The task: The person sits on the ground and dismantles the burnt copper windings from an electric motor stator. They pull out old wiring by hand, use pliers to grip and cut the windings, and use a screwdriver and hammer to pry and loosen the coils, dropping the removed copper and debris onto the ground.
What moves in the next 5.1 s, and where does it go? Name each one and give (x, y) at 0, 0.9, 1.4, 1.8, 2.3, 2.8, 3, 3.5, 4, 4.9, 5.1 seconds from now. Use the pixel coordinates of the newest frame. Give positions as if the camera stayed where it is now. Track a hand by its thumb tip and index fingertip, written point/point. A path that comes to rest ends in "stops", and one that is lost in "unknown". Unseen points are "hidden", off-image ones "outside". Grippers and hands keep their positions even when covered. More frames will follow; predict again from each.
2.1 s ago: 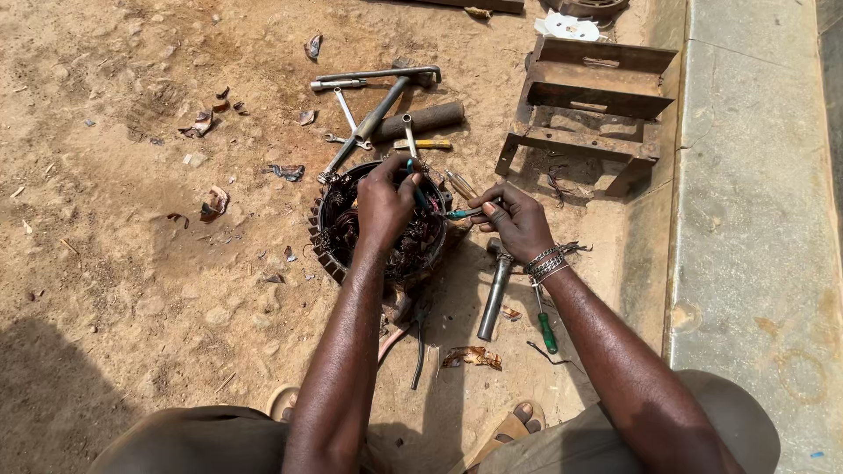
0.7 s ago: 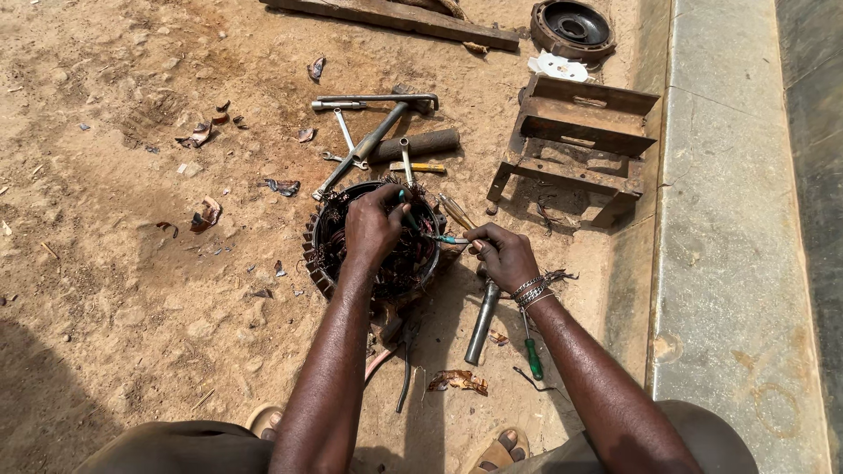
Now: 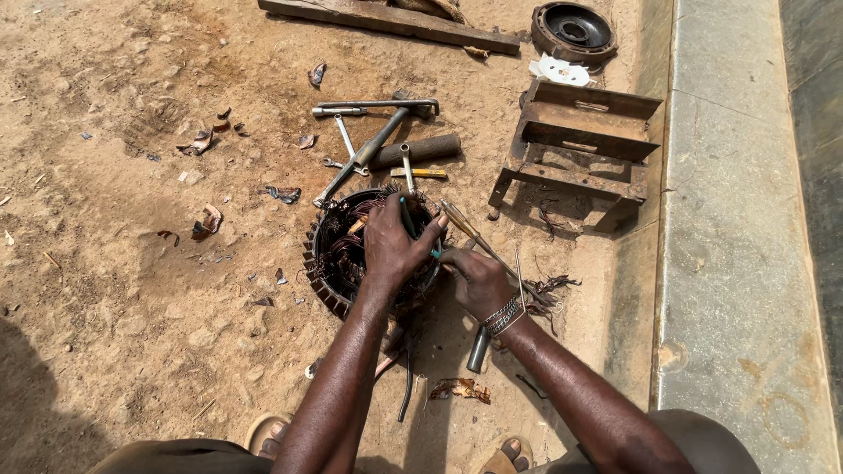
teal-handled cutting pliers: (418, 237) (427, 231) (401, 236) (401, 245) (399, 248) (404, 247) (409, 242) (450, 239) (455, 243) (472, 259) (477, 264)
left hand: (443, 225)/(408, 201) (467, 248)/(396, 192) (439, 240)/(368, 201) (435, 252)/(363, 217) (445, 255)/(362, 221) (435, 248)/(393, 212) (451, 253)/(396, 216) (491, 235)/(472, 217) (446, 284)/(471, 275) (486, 248)/(495, 273) (495, 248)/(500, 274)
right hand: (455, 262)/(443, 254) (425, 238)/(424, 205) (408, 234)/(394, 202) (399, 256)/(385, 213) (399, 262)/(381, 223) (400, 264)/(388, 240) (412, 252)/(401, 231) (481, 254)/(466, 250) (457, 256)/(466, 248) (497, 288)/(498, 287) (493, 296)/(495, 294)

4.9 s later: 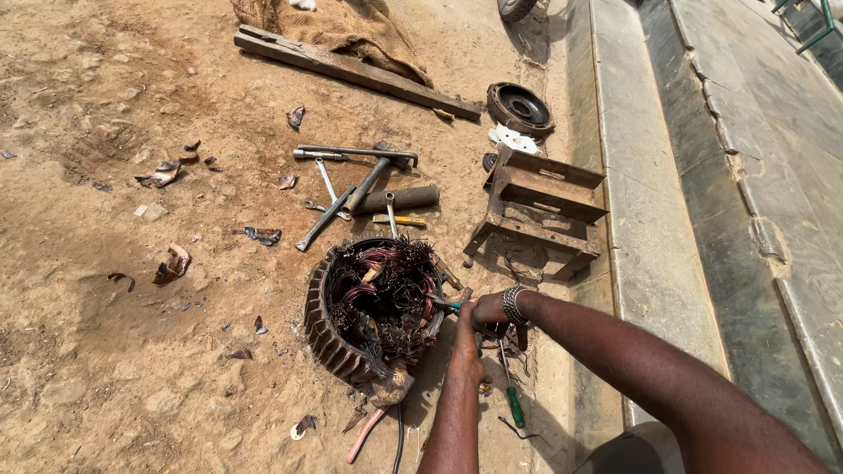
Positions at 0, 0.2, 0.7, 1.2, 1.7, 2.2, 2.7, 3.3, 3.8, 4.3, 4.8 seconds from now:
teal-handled cutting pliers: (454, 307) (460, 311) (463, 326) (502, 310) (520, 280) (519, 283) (521, 275) (505, 280) (512, 284) (524, 288) (498, 296)
motor stator with burnt copper windings: (374, 309) (376, 311) (375, 311) (371, 306) (354, 303) (361, 305) (371, 305) (372, 304) (370, 303) (366, 301) (380, 304)
left hand: (471, 296)/(469, 320) (480, 297)/(474, 320) (491, 323)/(487, 324) (502, 318)/(472, 293) (398, 300)/(392, 306) (394, 301)/(391, 301) (405, 298)/(400, 293) (405, 306)/(400, 290) (408, 278)/(402, 251) (397, 263)/(394, 252) (505, 278)/(488, 256)
right hand: (483, 335)/(480, 333) (479, 342)/(480, 340) (479, 344)/(483, 350) (496, 332)/(489, 331) (511, 304)/(499, 307) (512, 310)/(496, 311) (512, 300)/(497, 302) (500, 308)/(485, 309) (509, 314)/(492, 311) (520, 318)/(503, 316) (480, 331)/(489, 297)

